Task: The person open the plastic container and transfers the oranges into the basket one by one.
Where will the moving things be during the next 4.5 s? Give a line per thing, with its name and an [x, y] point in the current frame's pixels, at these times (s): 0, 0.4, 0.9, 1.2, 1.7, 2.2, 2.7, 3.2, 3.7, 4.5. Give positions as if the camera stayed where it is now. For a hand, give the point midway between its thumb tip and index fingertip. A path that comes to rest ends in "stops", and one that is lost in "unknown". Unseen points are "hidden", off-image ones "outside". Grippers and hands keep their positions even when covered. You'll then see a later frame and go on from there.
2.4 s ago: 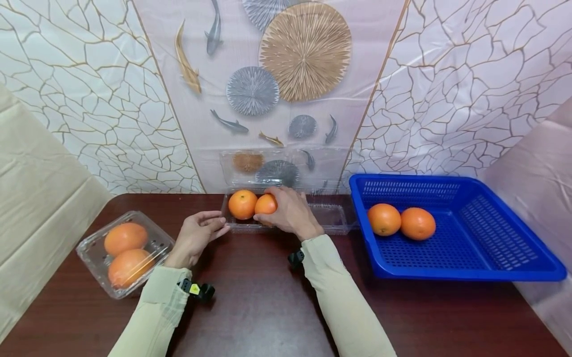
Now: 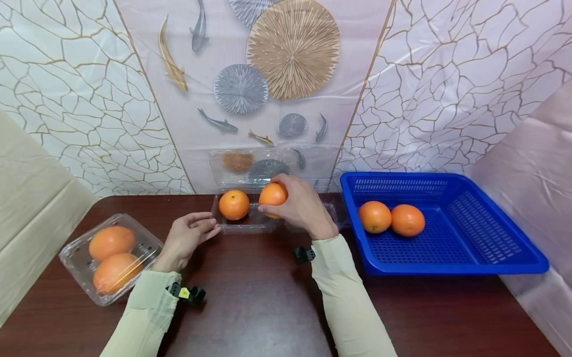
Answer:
orange: [273, 199] [274, 199] [277, 198] [278, 197] [285, 194] [295, 191] [307, 187] [317, 187] [323, 187] [337, 186]
right hand: [270, 196] [271, 196] [273, 195] [275, 194] [282, 191] [292, 186] [304, 182] [312, 180] [319, 179] [334, 176]

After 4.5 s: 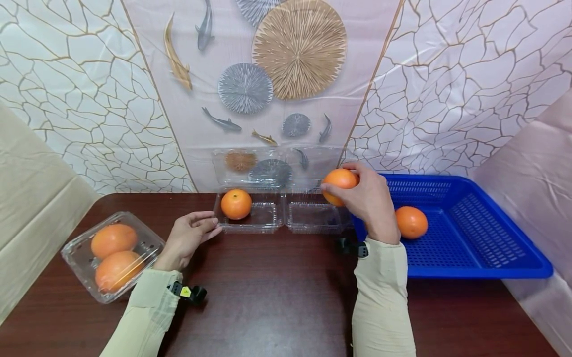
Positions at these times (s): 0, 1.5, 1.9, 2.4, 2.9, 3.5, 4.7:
orange: [341, 186] [361, 185] [364, 186] [371, 190] [372, 195] [371, 197] [389, 251]
right hand: [337, 177] [361, 172] [368, 173] [374, 177] [375, 184] [375, 190] [369, 195]

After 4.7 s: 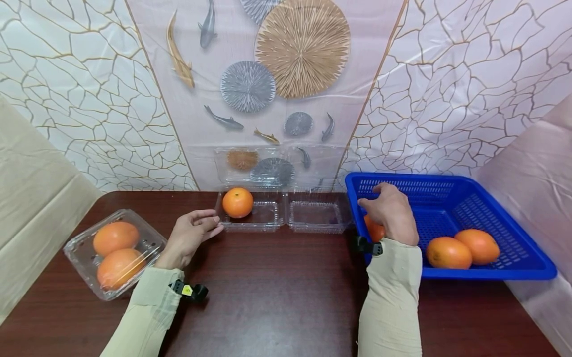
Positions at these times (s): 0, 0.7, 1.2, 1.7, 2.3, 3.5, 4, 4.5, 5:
right hand: [371, 195] [355, 187] [340, 182] [332, 182] [323, 178] [292, 183] [280, 186] [272, 188] [263, 192]

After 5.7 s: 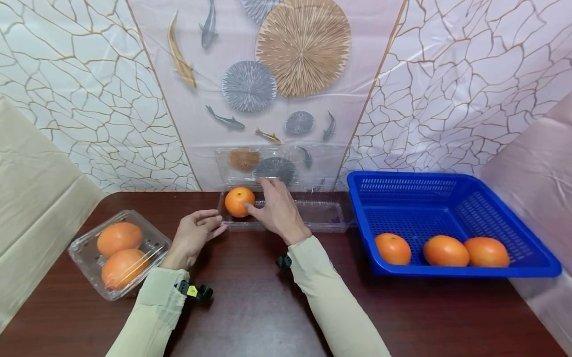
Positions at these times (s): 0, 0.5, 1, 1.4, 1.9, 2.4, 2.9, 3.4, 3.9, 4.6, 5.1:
right hand: [256, 193] [251, 190] [247, 192] [243, 195] [242, 198] stops

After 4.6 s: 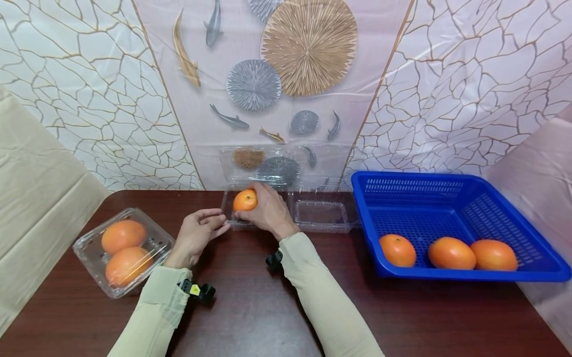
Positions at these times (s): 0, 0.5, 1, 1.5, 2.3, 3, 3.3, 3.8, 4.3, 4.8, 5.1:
orange: [246, 203] [247, 202] [247, 201] [249, 200] [254, 199] [257, 197] [258, 196] [261, 194] [265, 190] [268, 188] [269, 187]
right hand: [248, 201] [249, 199] [250, 200] [252, 199] [256, 196] [259, 195] [260, 194] [262, 192] [267, 189] [269, 186] [270, 185]

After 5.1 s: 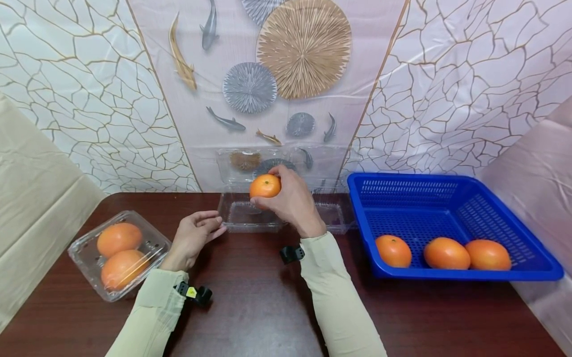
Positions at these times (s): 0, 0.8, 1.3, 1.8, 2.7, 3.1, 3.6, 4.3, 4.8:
orange: [265, 188] [274, 186] [280, 184] [287, 183] [297, 178] [301, 178] [307, 176] [318, 175] [326, 172]
right hand: [267, 187] [275, 183] [281, 181] [288, 179] [297, 175] [301, 173] [309, 171] [319, 169] [328, 167]

